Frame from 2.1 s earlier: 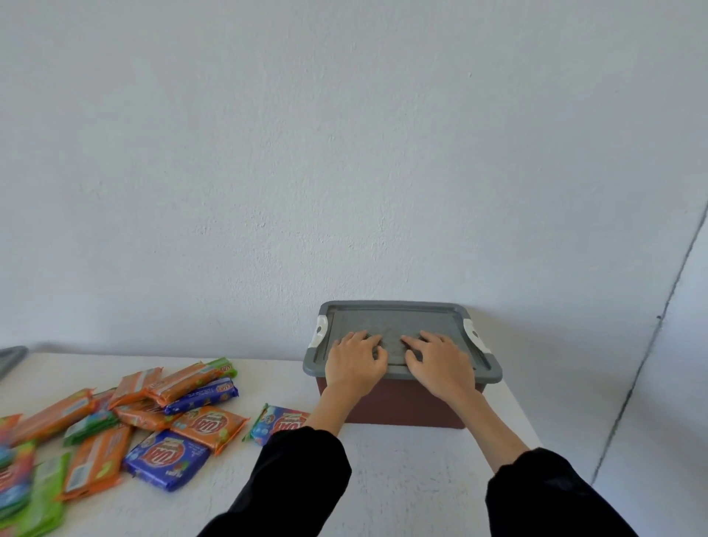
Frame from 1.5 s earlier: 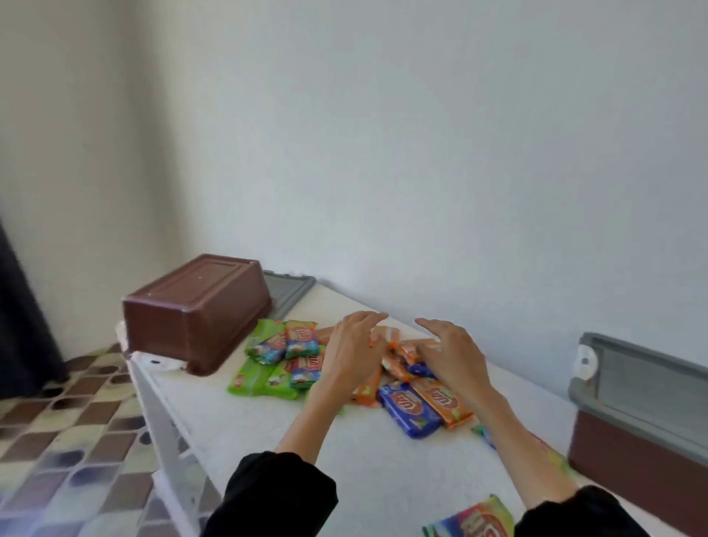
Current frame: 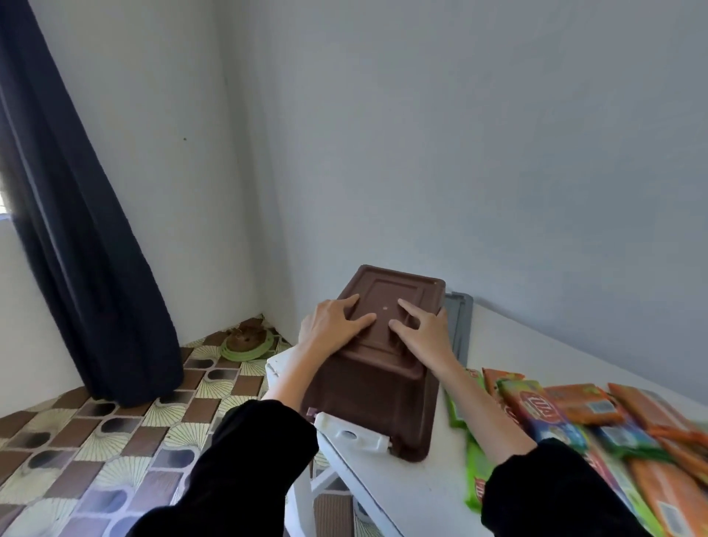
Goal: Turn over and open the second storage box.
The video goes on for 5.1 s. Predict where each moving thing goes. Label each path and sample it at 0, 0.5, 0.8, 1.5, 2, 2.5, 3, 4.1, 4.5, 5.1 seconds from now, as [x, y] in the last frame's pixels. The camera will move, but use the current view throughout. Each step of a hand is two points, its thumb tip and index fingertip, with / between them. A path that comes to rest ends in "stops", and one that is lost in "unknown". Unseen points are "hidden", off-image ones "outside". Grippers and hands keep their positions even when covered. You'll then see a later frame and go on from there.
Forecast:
brown plastic storage box: [378, 357] [441, 367] [627, 492] hidden hidden hidden hidden hidden hidden hidden
left hand: [375, 311]/[356, 289] [447, 305]/[428, 270] [634, 389]/[597, 329] unknown
right hand: [389, 317]/[397, 296] [469, 312]/[487, 283] [669, 405]/[701, 364] unknown

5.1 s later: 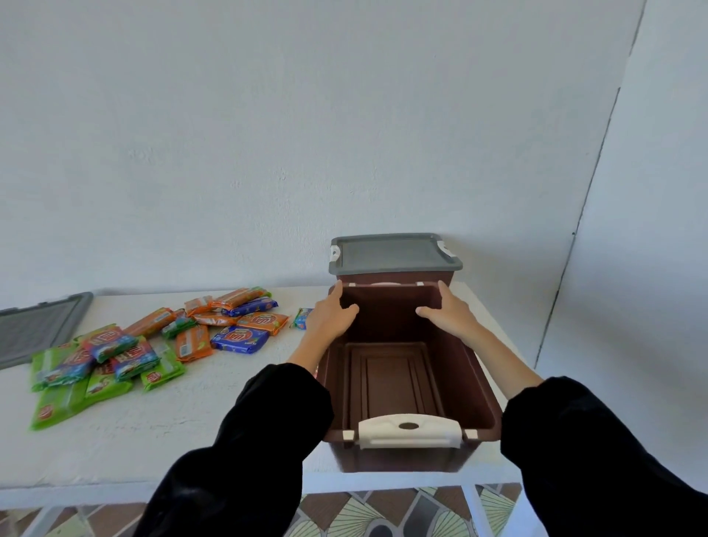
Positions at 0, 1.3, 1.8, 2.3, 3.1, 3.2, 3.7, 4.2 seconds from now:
brown plastic storage box: [403, 376] [405, 368] [414, 356] [419, 350] [419, 351] [421, 352] [396, 342] [396, 342]
left hand: [355, 304]/[339, 278] [369, 320]/[350, 286] [353, 323]/[333, 307] [355, 330]/[332, 299] [359, 339]/[333, 303] [357, 338]/[334, 304] [253, 297]/[251, 279] [25, 313]/[25, 294]
right hand: [417, 308]/[441, 279] [466, 316]/[467, 307] [460, 336]/[473, 303] [501, 306]/[499, 298] [475, 325]/[480, 298] [463, 323]/[475, 299] [329, 282]/[337, 265] [88, 299]/[103, 277]

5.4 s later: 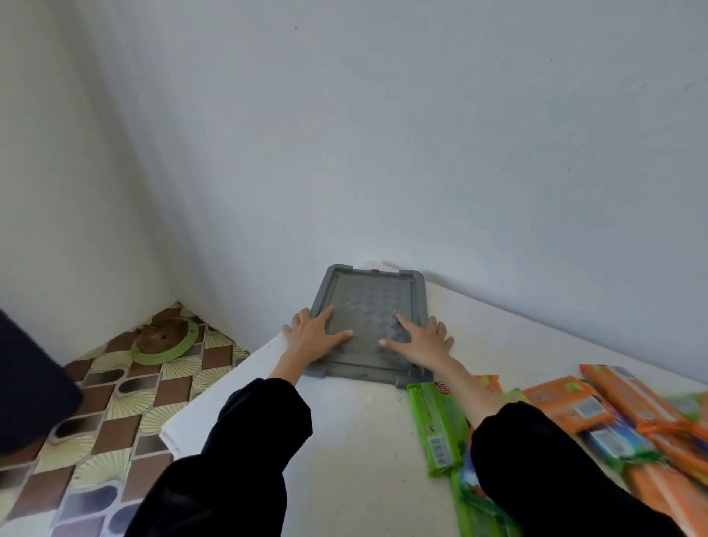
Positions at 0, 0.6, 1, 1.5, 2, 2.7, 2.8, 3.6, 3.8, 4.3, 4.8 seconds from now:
gray patterned box lid: [368, 323] [437, 246] outside outside hidden hidden hidden hidden hidden hidden hidden
left hand: [352, 330]/[330, 304] [419, 277]/[393, 223] [669, 309]/[639, 231] outside outside unknown
right hand: [377, 340]/[399, 309] [440, 287]/[478, 244] [704, 329]/outside outside outside unknown

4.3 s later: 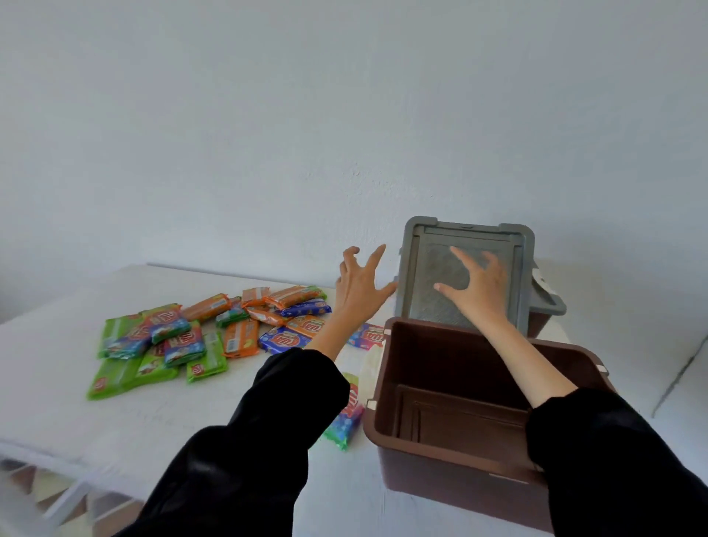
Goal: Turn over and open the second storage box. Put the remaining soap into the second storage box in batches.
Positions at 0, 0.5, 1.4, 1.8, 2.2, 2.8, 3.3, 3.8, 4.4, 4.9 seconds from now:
green soap packet: [114, 376] [114, 376] [118, 375] [97, 399] [103, 400] [186, 315] [329, 306] [437, 359] [455, 402] [448, 408]
rainbow soap packet: [184, 344] [184, 344] [179, 349] [199, 353] [201, 358] [264, 300] [422, 313] [530, 379] [520, 416] [513, 424]
left hand: [394, 279]/[379, 243] [189, 303]/[185, 283] [128, 370]/[97, 363] [104, 406]/[84, 375] [114, 401]/[98, 375] [188, 336]/[189, 297] [338, 324]/[348, 285] [447, 382]/[467, 344] [450, 418]/[482, 383] [445, 422]/[469, 385]
right hand: [434, 282]/[453, 246] [238, 302]/[247, 268] [168, 360]/[188, 327] [189, 365]/[201, 339] [191, 371]/[189, 343] [252, 317]/[244, 283] [406, 328]/[390, 285] [512, 397]/[487, 344] [525, 438]/[494, 381] [508, 432]/[485, 386]

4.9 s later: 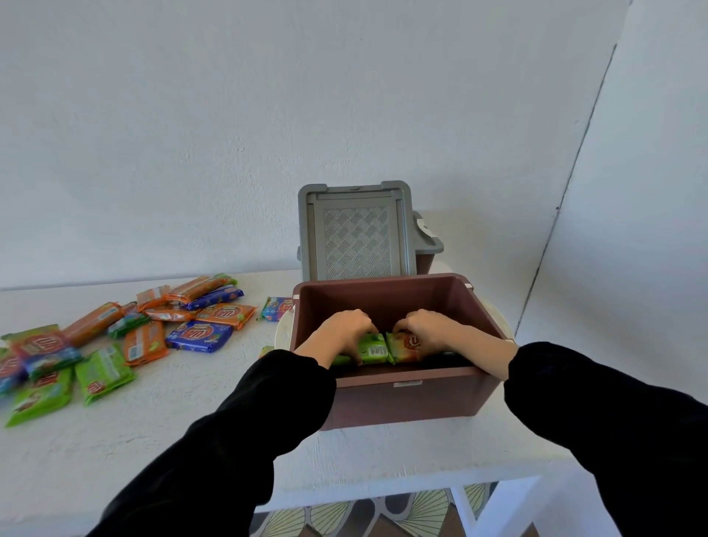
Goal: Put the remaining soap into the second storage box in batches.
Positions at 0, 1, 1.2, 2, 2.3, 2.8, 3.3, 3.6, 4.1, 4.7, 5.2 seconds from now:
rainbow soap packet: [414, 347] [397, 350] stops
rainbow soap packet: [43, 351] [43, 351] [43, 351] [41, 347] [40, 352] [33, 368] [53, 374] [104, 316] [295, 286] [359, 343] [364, 350]
orange soap packet: [144, 342] [144, 342] [144, 342] [132, 343] [133, 346] [152, 358] [144, 336] [190, 282] [381, 284] [410, 339] [412, 341]
left hand: [362, 362]/[378, 327] [230, 277]/[234, 271] [154, 290]/[160, 285] [78, 345]/[42, 327] [66, 364]/[54, 336] [80, 360]/[57, 334] [71, 367]/[65, 338] [112, 323]/[126, 287] [299, 302]/[325, 270] [356, 360]/[375, 320] [366, 365]/[386, 324]
right hand: [413, 355]/[391, 324] [277, 276]/[275, 263] [208, 286]/[204, 270] [119, 349]/[117, 342] [118, 349]/[122, 349] [132, 372]/[131, 340] [124, 350]/[121, 319] [177, 296]/[161, 268] [379, 300]/[347, 275] [426, 352]/[391, 319] [418, 347]/[397, 321]

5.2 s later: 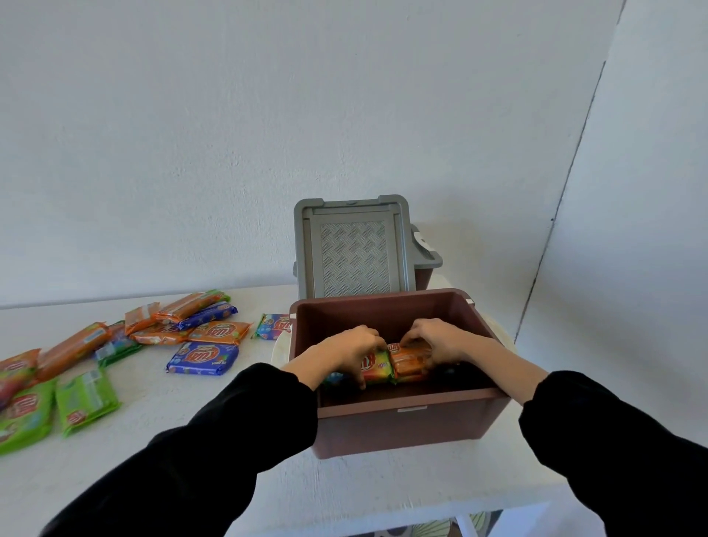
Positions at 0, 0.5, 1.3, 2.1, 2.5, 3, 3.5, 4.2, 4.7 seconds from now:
green soap packet: [86, 400] [86, 400] [79, 392] [109, 415] [109, 414] [118, 370] [289, 297] [366, 357] [371, 359]
blue soap packet: [202, 358] [202, 358] [201, 362] [199, 369] [209, 383] [224, 324] [378, 291] [415, 351] [412, 353]
left hand: [366, 385]/[386, 342] [336, 307]/[338, 289] [125, 385]/[91, 363] [111, 443]/[129, 375] [131, 423]/[111, 392] [140, 371]/[126, 344] [302, 312]/[305, 279] [359, 370]/[373, 338] [364, 375]/[383, 337]
right hand: [420, 365]/[397, 337] [369, 314]/[360, 296] [175, 364]/[160, 334] [217, 374]/[174, 361] [181, 403]/[174, 358] [201, 341]/[183, 305] [365, 306]/[339, 266] [424, 368]/[391, 330] [419, 371]/[390, 332]

